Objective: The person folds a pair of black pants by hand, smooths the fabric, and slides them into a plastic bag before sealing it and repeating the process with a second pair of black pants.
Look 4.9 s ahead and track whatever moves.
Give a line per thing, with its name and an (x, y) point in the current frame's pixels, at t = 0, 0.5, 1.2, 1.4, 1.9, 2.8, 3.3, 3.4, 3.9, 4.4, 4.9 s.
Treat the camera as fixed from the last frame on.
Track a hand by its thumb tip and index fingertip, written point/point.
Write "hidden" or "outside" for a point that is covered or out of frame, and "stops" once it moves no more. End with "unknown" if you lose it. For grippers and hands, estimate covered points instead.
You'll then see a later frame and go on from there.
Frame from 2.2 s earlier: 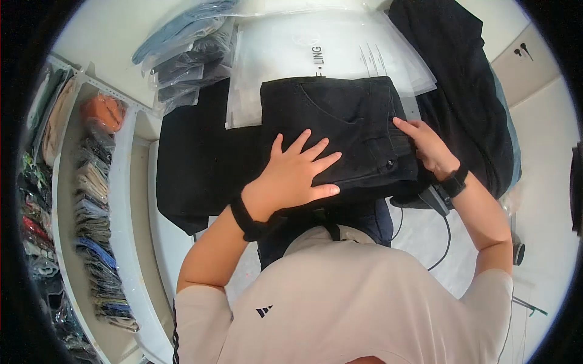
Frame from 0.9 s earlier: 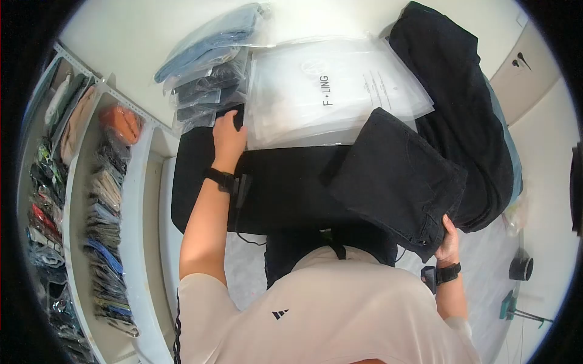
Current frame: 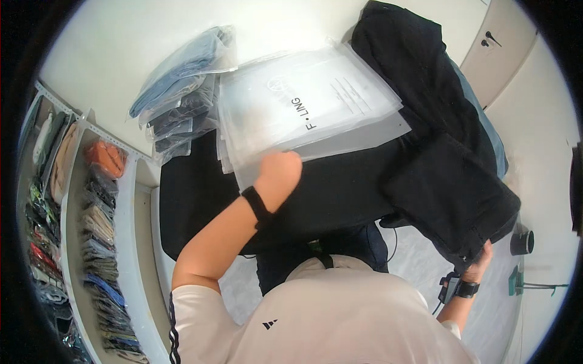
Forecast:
folded black jeans: (451, 198) (463, 153) (330, 171) (323, 167) (325, 168) (356, 176) (438, 175) (456, 177) (489, 193) (430, 180) (358, 190)
translucent plastic zip bag: (305, 111) (328, 153) (364, 121) (364, 121) (364, 121) (364, 121) (333, 153) (330, 151) (314, 123) (312, 122) (309, 106)
left hand: (289, 163)/(288, 166) (332, 179)/(335, 174) (281, 168)/(283, 162) (266, 164)/(265, 156) (285, 166)/(274, 141) (367, 244)/(383, 207) (265, 196)/(273, 190) (266, 193)/(266, 192) (327, 181)/(321, 179) (317, 181)/(331, 164) (304, 136)/(318, 108)
right hand: (484, 239)/(476, 227) (515, 197)/(504, 175) (387, 186)/(381, 177) (367, 190)/(361, 183) (363, 191)/(355, 187) (383, 180)/(364, 182) (466, 190)/(446, 178) (482, 197)/(464, 184) (506, 219)/(492, 201) (457, 202)/(443, 190) (388, 206)/(384, 176)

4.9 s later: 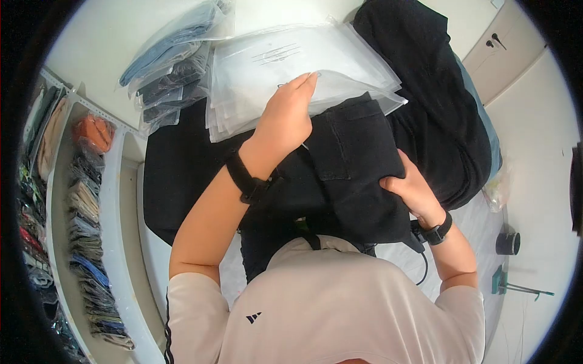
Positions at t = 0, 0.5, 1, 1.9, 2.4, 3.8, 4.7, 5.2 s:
folded black jeans: (351, 164) (362, 156) (358, 94) (317, 127) (321, 134) (309, 97) (318, 107) (318, 107)
translucent plastic zip bag: (305, 77) (339, 81) (367, 100) (319, 118) (321, 124) (321, 107) (321, 116) (326, 119)
left hand: (298, 103)/(315, 76) (345, 145)/(386, 118) (386, 205)/(416, 188) (310, 207)/(329, 190) (349, 214)/(362, 194) (333, 211)/(346, 195) (323, 221)/(340, 213) (375, 207)/(363, 197)
right hand: (382, 182)/(379, 152) (380, 147)/(366, 141) (370, 99)/(373, 92) (321, 181)/(319, 154) (380, 157)/(370, 156) (336, 82)/(334, 90) (421, 156)/(413, 170) (410, 170)/(408, 180)

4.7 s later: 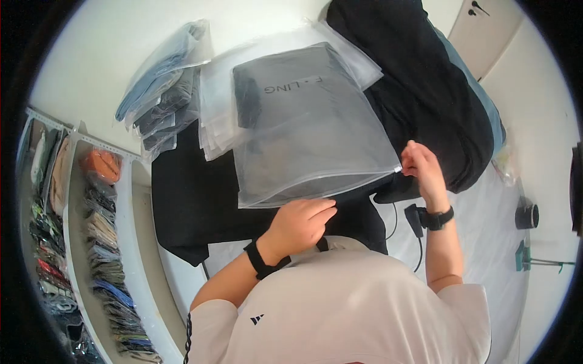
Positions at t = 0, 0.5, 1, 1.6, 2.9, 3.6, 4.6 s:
folded black jeans: (301, 109) (301, 109) (301, 109) (301, 109) (296, 92) (299, 136) (294, 126)
translucent plastic zip bag: (305, 118) (318, 121) (314, 118) (310, 119) (304, 113) (304, 161) (297, 138)
left hand: (316, 222)/(332, 212) (368, 202)/(355, 192) (392, 175)/(394, 167) (387, 172)/(387, 169) (256, 115)/(254, 125) (234, 201)/(234, 191) (229, 167)/(241, 180)
right hand: (410, 141)/(405, 157) (400, 157)/(401, 169) (399, 155)/(400, 167) (394, 152)/(393, 165) (350, 99)/(350, 104) (392, 161)/(386, 159) (385, 130)/(374, 147)

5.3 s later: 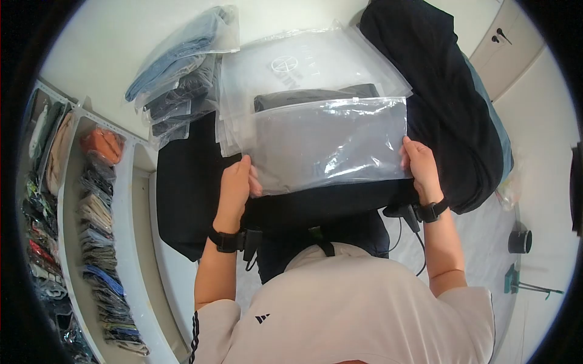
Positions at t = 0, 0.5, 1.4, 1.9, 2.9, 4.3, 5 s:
left hand: (246, 156)/(255, 175) (282, 155)/(273, 127) (311, 168)/(317, 138) (314, 170)/(319, 132) (311, 160)/(317, 128) (351, 112)/(344, 108) (248, 121)/(245, 114)
right hand: (408, 139)/(402, 150) (325, 170)/(324, 143) (343, 154)/(343, 134) (345, 151)/(342, 125) (361, 175)/(358, 143) (360, 135)/(361, 109) (361, 136)/(363, 110)

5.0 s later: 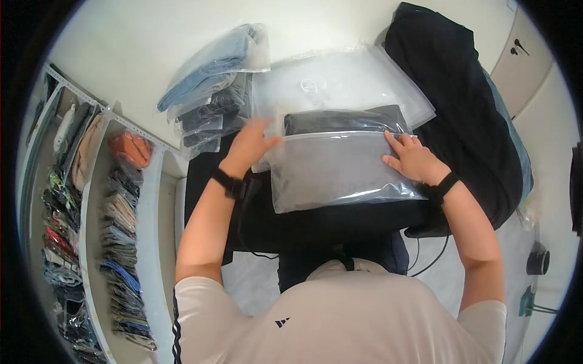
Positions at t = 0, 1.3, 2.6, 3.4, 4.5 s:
folded black jeans: (344, 153) (353, 162) (336, 188) (226, 87) (202, 55)
translucent plastic zip bag: (344, 159) (356, 152) (337, 189) (236, 87) (206, 54)
left hand: (279, 141)/(276, 134) (266, 146)/(262, 136) (268, 205)/(276, 194) (141, 140)/(141, 121) (197, 76)/(187, 48)
right hand: (385, 159)/(388, 133) (448, 151)/(444, 127) (409, 187)/(393, 186) (291, 47)/(284, 37) (291, 28)/(288, 32)

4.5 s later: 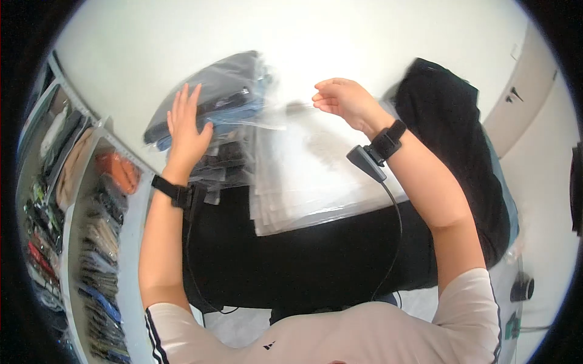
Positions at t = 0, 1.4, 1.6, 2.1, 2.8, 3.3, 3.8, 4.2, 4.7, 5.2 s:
translucent plastic zip bag: (214, 91) (219, 102) stops
black pants with white label: (455, 141) (463, 259) (470, 261) (466, 262) (453, 287) (453, 332) (484, 336) (503, 291) (513, 307) (514, 330)
left hand: (206, 122)/(199, 86) (397, 254)/(419, 232) (438, 272)/(446, 257) (431, 275)/(423, 267) (465, 278)/(462, 264) (490, 304)/(491, 294) (530, 310)/(533, 300) (545, 231)/(546, 221) unknown
right hand: (320, 86)/(314, 89) (527, 286)/(526, 274) (482, 282)/(481, 281) (472, 297)/(471, 295) (464, 268)/(456, 256) (485, 311)/(506, 290) unknown

